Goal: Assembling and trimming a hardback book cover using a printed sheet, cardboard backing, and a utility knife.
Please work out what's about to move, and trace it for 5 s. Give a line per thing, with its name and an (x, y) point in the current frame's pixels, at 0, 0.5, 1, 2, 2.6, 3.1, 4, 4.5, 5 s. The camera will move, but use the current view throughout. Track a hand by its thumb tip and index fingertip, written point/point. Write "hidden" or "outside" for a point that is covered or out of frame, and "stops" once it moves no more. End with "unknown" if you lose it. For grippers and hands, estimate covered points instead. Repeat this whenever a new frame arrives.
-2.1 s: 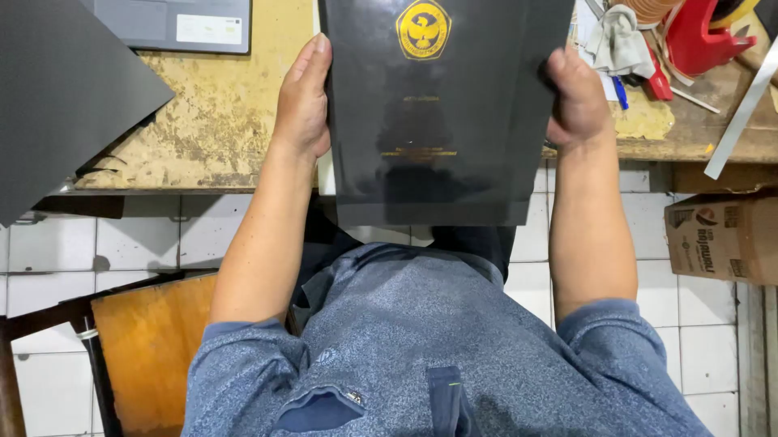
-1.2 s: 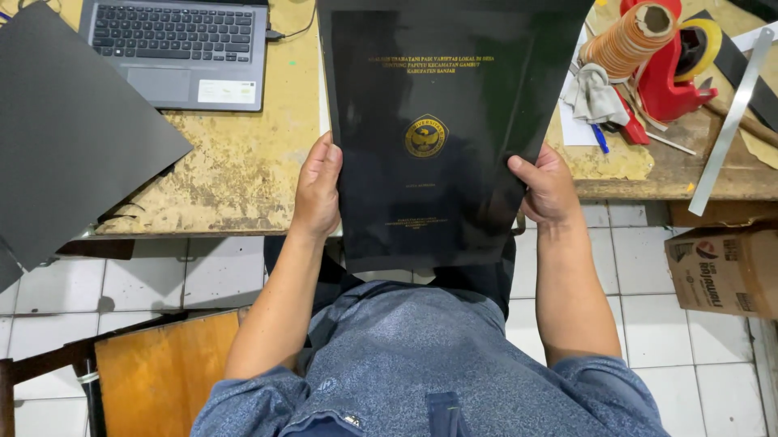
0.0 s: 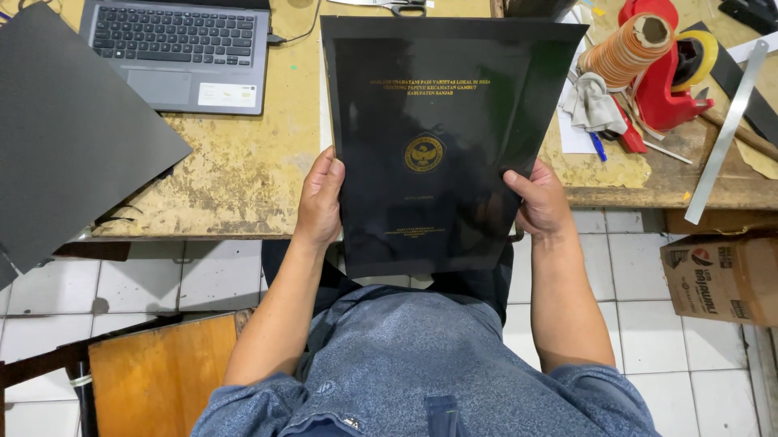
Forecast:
black hardback book cover with cream boards: (435, 151) (440, 156) (434, 155) (465, 171) (471, 162) (477, 172) (458, 138) (451, 144) (421, 146)
left hand: (335, 162)/(348, 146) (346, 168)/(358, 153) (341, 167)/(353, 149) (402, 204)/(411, 162) (390, 179)/(401, 146) (407, 198)/(417, 159) (389, 143)/(392, 113) (394, 105)/(389, 94) (288, 99)/(301, 94)
right hand: (505, 176)/(508, 157) (506, 177)/(506, 159) (504, 179)/(504, 162) (515, 176)/(510, 163) (534, 178)/(532, 160) (522, 183)/(518, 168) (533, 168)/(525, 151) (467, 69)/(458, 88) (559, 140)/(570, 107)

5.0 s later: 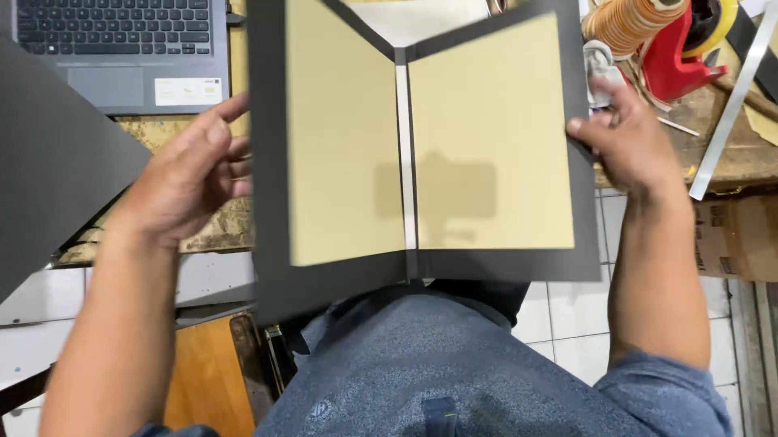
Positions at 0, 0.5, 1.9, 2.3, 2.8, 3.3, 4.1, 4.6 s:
black hardback book cover with cream boards: (407, 158) (370, 118) (314, 127) (319, 125) (322, 129) stops
steel ruler: (734, 100) (734, 100) (730, 95) (737, 112) (512, 129) (441, 133) (434, 135) (431, 136)
left hand: (223, 128)/(250, 94) (253, 20)/outside (408, 159)/(388, 103) (412, 160)/(392, 105) (415, 155)/(391, 101) (428, 165)/(406, 112) (422, 161)/(419, 117) (423, 163)/(419, 119)
right hand: (576, 126)/(591, 78) (479, 221)/(484, 216) (646, 161)/(666, 174) (702, 209)/(697, 206) (533, 252)/(527, 245) (478, 256)/(481, 229) (476, 253)/(482, 220) (476, 258)/(478, 226)

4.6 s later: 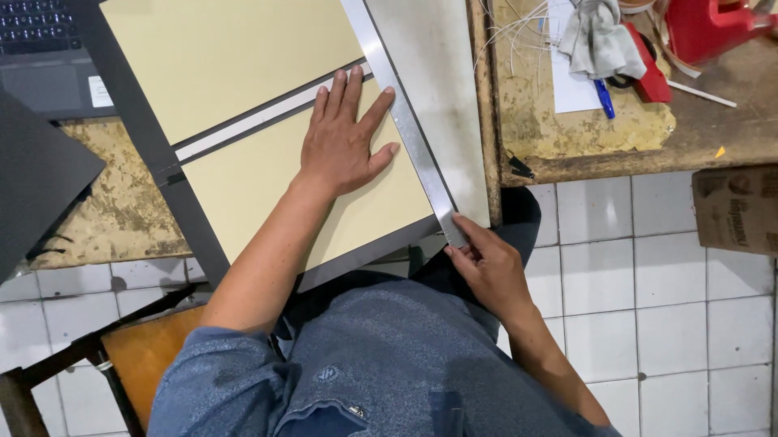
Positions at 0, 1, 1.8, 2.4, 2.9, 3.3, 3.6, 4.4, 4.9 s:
black hardback book cover with cream boards: (275, 112) (275, 112) (275, 112) (275, 112) (275, 112) (275, 112) (275, 112) (305, 178) (315, 167)
steel ruler: (400, 112) (403, 102) (403, 102) (403, 102) (403, 102) (403, 102) (403, 102) (435, 173) (436, 99)
red utility knife: (647, 70) (647, 70) (693, 63) (405, 74) (396, 69) (425, 123) (480, 226) (503, 273) (504, 204)
left hand: (393, 143)/(388, 89) (408, 143)/(397, 83) (407, 134)/(387, 79) (404, 140)/(383, 84) (404, 140)/(382, 84) (407, 139)/(386, 84) (407, 137)/(385, 83) (434, 221)/(425, 159) (381, 59)/(366, 6)
right hand: (451, 252)/(455, 216) (615, 162)/(634, 136) (676, 115)/(718, 68) (420, 107)/(408, 66) (413, 108)/(400, 66) (442, 163)/(428, 121) (494, 274)/(480, 220) (477, 306)/(487, 290) (482, 237)/(482, 224)

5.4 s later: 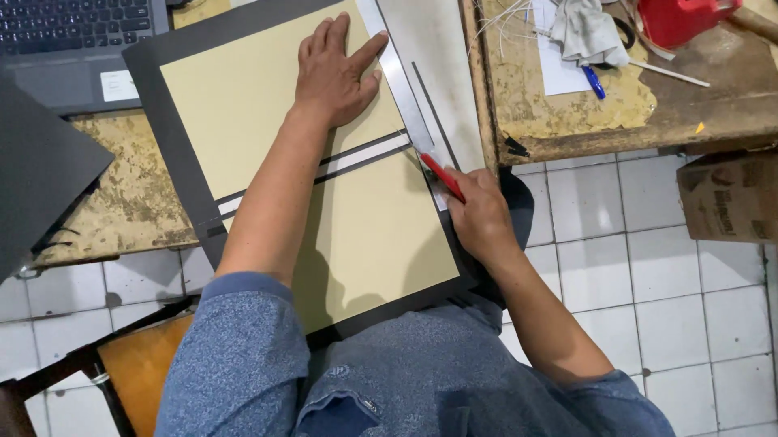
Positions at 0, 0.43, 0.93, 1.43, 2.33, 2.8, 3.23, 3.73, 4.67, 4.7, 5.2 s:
black hardback book cover with cream boards: (315, 174) (315, 174) (315, 174) (315, 174) (315, 174) (315, 174) (307, 176) (307, 182) (315, 161) (319, 156) (350, 113)
steel ruler: (397, 79) (398, 80) (393, 81) (393, 81) (393, 81) (393, 81) (394, 74) (406, 68) (540, 84) (540, 84) (545, 88)
red utility knife: (440, 175) (428, 176) (376, 15) (325, 7) (402, 185) (544, 94) (559, 81) stops
thin black paper strip: (435, 115) (435, 115) (435, 115) (435, 115) (435, 115) (481, 101) (534, 133) stops
left hand: (371, 71)/(380, 34) (373, 73)/(375, 33) (377, 81)/(369, 38) (374, 84)/(365, 43) (374, 79)/(363, 44) (372, 69)/(367, 25) (306, 57)/(278, 8) (254, 43)/(223, 11) outside outside (228, 247)/(227, 246)
right hand: (448, 198)/(447, 173) (437, 205)/(445, 176) (410, 53)/(410, 8) (383, 33)/(372, 4) (472, 226)/(463, 186) (557, 122)/(556, 89) (447, 188)/(454, 167) (484, 173)/(499, 151) (458, 252)/(452, 266) (472, 234)/(465, 248) unknown

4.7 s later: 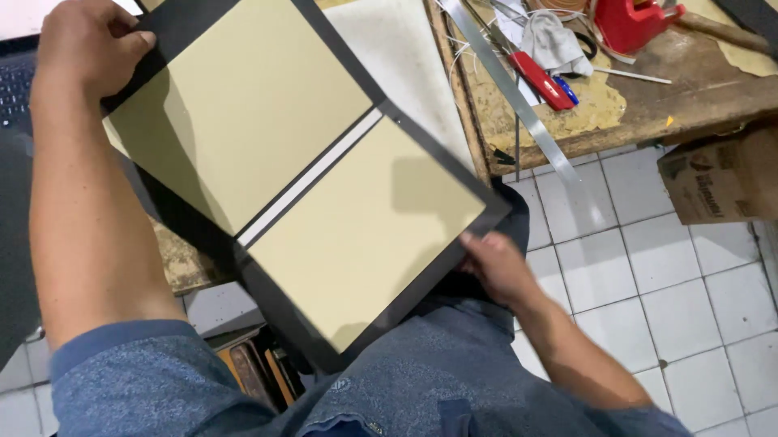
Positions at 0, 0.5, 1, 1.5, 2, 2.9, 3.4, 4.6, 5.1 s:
black hardback book cover with cream boards: (311, 177) (335, 133) (307, 160) (313, 161) (304, 168) (294, 208) stops
steel ruler: (511, 87) (515, 91) (520, 95) (525, 98) (497, 112) (375, 119) (375, 119) (373, 137) (373, 137)
red utility knife: (535, 75) (535, 75) (535, 75) (535, 75) (535, 75) (535, 75) (535, 75) (521, 70) (375, 58)
left hand: (139, 44)/(125, 27) (232, 276)/(230, 275) (329, 365)/(351, 325) (173, 104)/(149, 102) (175, 142)/(165, 138) (382, 137)/(341, 93) (387, 148)/(349, 99) (385, 163)/(355, 107) (388, 166)/(351, 107)

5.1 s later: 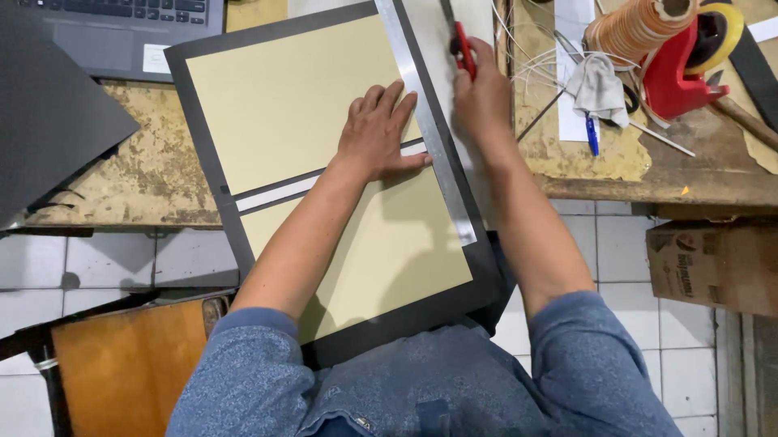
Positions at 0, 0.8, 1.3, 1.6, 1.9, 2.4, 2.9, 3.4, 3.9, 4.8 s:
black hardback book cover with cream boards: (332, 177) (332, 177) (332, 177) (332, 177) (332, 177) (324, 153) (319, 126) (316, 104) (323, 117) (321, 96)
steel ruler: (424, 119) (424, 119) (424, 119) (424, 119) (424, 119) (424, 104) (423, 86) (420, 73) (426, 91) (429, 82)
red utility knife: (462, 46) (406, 35) (421, 77) (443, 137) (458, 169) (485, 149) (480, 115) (494, 99) stops
left hand: (428, 158)/(408, 93) (425, 160)/(407, 97) (425, 158)/(408, 94) (427, 155)/(408, 91) (427, 153)/(407, 90) (410, 123)/(391, 63) (416, 133)/(407, 77) (419, 129)/(413, 81) (435, 176)/(425, 124) (435, 152)/(421, 97)
right hand: (469, 76)/(472, 38) (419, 54)/(408, 25) (439, 101)/(429, 78) (460, 166)/(455, 136) (476, 205)/(472, 170) (484, 175)/(483, 142) (474, 144)/(471, 112) (482, 128)/(483, 104) (478, 127)/(477, 106) (480, 136)/(486, 102)

